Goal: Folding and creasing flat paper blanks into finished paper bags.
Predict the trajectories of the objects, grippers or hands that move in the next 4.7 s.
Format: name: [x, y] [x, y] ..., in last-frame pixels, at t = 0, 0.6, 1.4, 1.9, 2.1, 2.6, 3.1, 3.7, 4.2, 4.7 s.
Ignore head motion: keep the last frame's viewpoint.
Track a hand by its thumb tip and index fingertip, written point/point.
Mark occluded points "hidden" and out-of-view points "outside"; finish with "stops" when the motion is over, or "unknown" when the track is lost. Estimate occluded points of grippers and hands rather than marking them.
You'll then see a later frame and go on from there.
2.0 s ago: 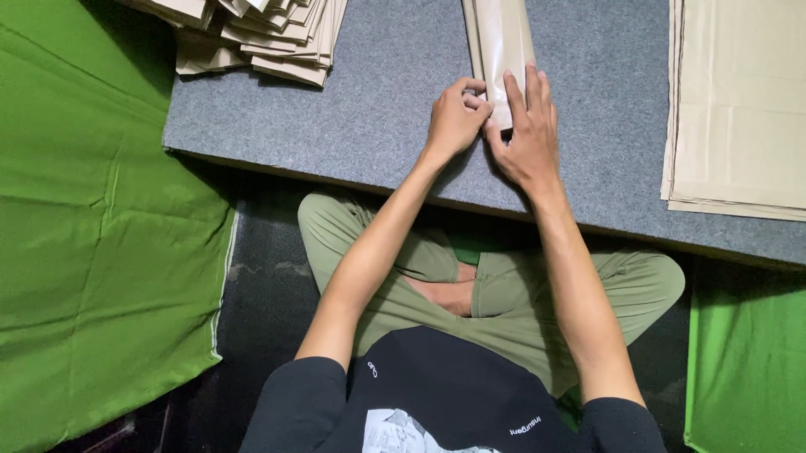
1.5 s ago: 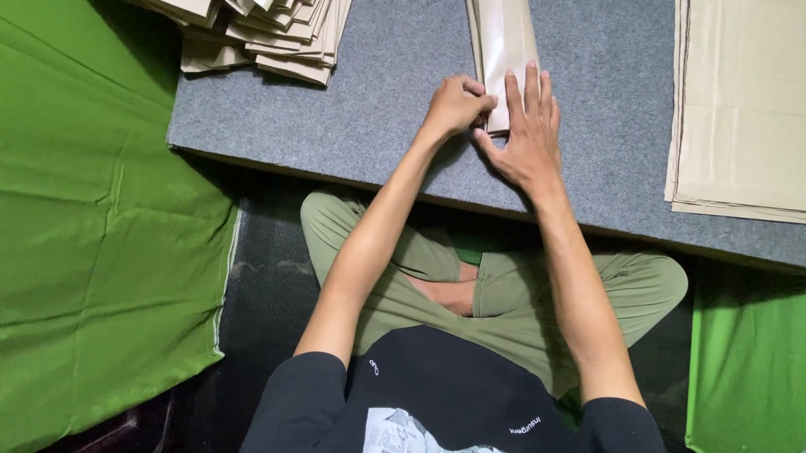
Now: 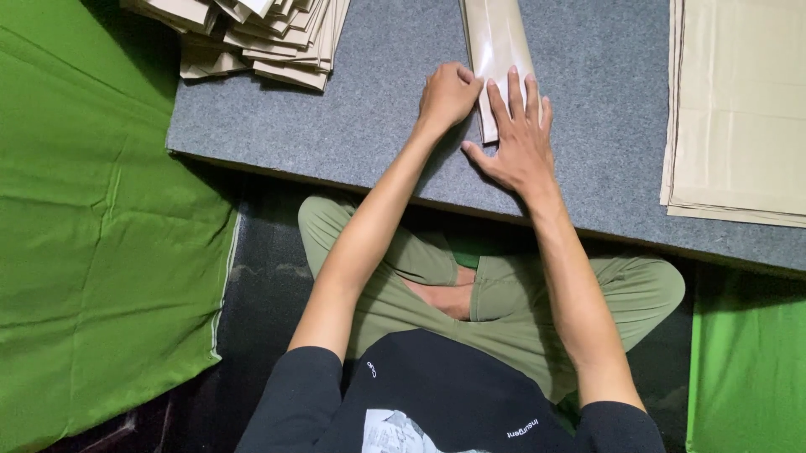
left hand: [476, 83]/[472, 90] [466, 56]/[454, 20] [506, 41]/outside [506, 42]/[498, 0] [506, 42]/outside [504, 43]/[499, 0] [507, 42]/outside [544, 93]/[551, 43] [537, 19]/outside outside
right hand: [465, 148]/[492, 81] [464, 149]/[488, 84] [458, 161]/[490, 97] [449, 207]/[482, 133] [449, 209]/[482, 135] [449, 212]/[479, 140] [453, 206]/[484, 137] stops

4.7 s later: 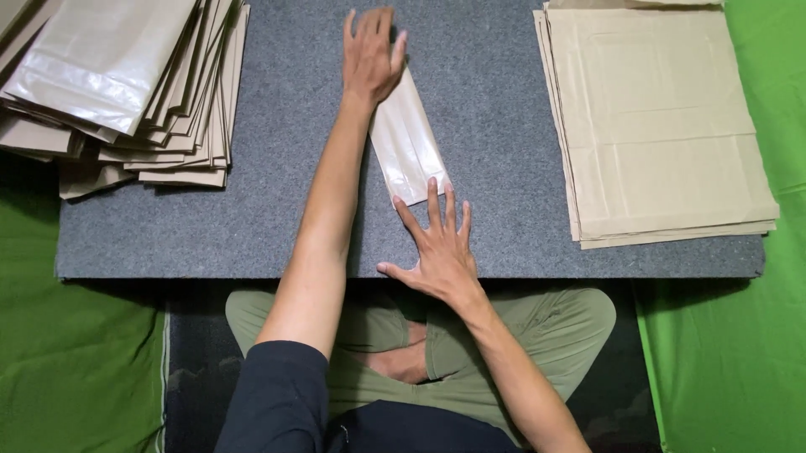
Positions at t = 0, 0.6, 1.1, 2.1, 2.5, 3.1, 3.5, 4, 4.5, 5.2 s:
glossy brown paper bag: [401, 123] [388, 128] [410, 125] [409, 124] [416, 121] stops
left hand: [403, 33]/[390, 6] [359, 149]/[357, 129] [401, 176]/[389, 146] [426, 182]/[430, 166] [420, 181]/[422, 175] [417, 185]/[419, 176] [414, 182]/[417, 172] [414, 185]/[415, 177] [412, 193]/[409, 189] [417, 197]/[415, 190]
right hand: [381, 269]/[397, 198] [395, 229]/[410, 173] [455, 180]/[450, 172] [458, 153]/[465, 129] [482, 164]/[485, 144] [444, 190]/[441, 170] [437, 204]/[437, 197] [434, 201]/[437, 198] [433, 193]/[440, 198] [433, 182]/[441, 143]

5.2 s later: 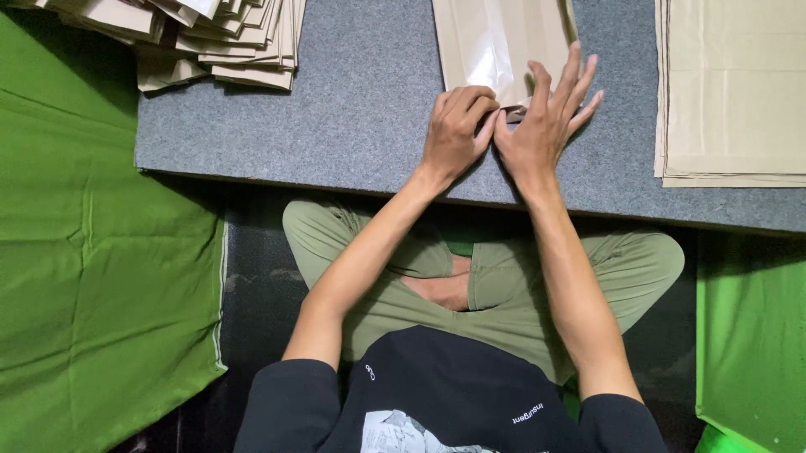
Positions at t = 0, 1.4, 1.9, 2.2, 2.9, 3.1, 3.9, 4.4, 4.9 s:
left hand: [496, 116]/[497, 107] [521, 87]/[530, 67] [544, 84]/[541, 73] [547, 89]/[547, 75] [542, 110]/[554, 79] [538, 107]/[553, 80] [526, 116]/[545, 90] [516, 125]/[524, 67] [497, 125]/[521, 68]
right hand: [508, 110]/[527, 65] [559, 106]/[569, 74] [557, 109]/[560, 88] [559, 113]/[585, 65] [568, 99]/[573, 74] [572, 93]/[569, 82] [561, 83]/[567, 50] [546, 72]/[546, 64] [551, 119]/[546, 79]

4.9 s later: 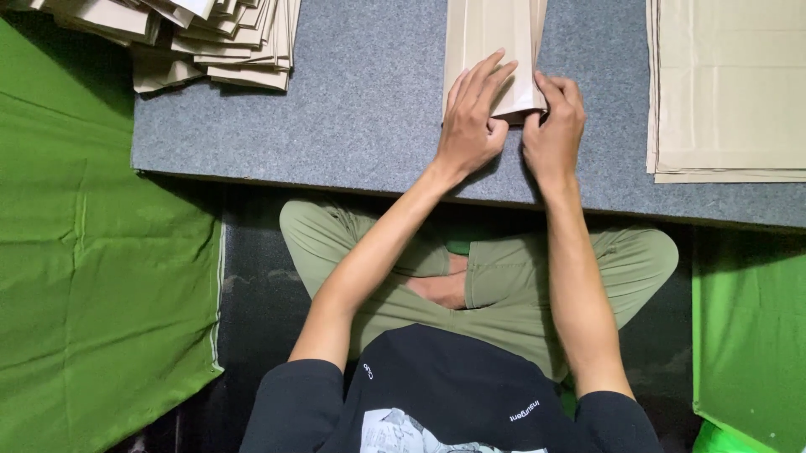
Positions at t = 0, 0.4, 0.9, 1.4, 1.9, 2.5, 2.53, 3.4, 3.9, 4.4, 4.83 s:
glossy brown paper bag: [495, 39] [486, 63] [476, 101] [479, 107] [476, 110] [475, 107] [475, 107] [492, 93] [492, 96] [494, 101] [493, 103]
left hand: [489, 120]/[512, 63] [471, 84]/[470, 39] [439, 59]/[442, 7] [434, 60]/[433, 44] [436, 67]/[433, 48] [434, 57]/[427, 43] [434, 57]/[427, 43] [436, 79]/[432, 53] [433, 88]/[432, 66] [482, 84]/[488, 63] [478, 92]/[485, 70]
right hand: [543, 114]/[537, 74] [550, 87]/[553, 70] [541, 104]/[545, 88] [560, 100]/[557, 73] [558, 106]/[567, 97] [548, 118]/[561, 120] [544, 122]/[561, 120] [574, 73]/[579, 62] [564, 90]/[583, 45] [568, 92]/[584, 57] [597, 75]/[590, 59]

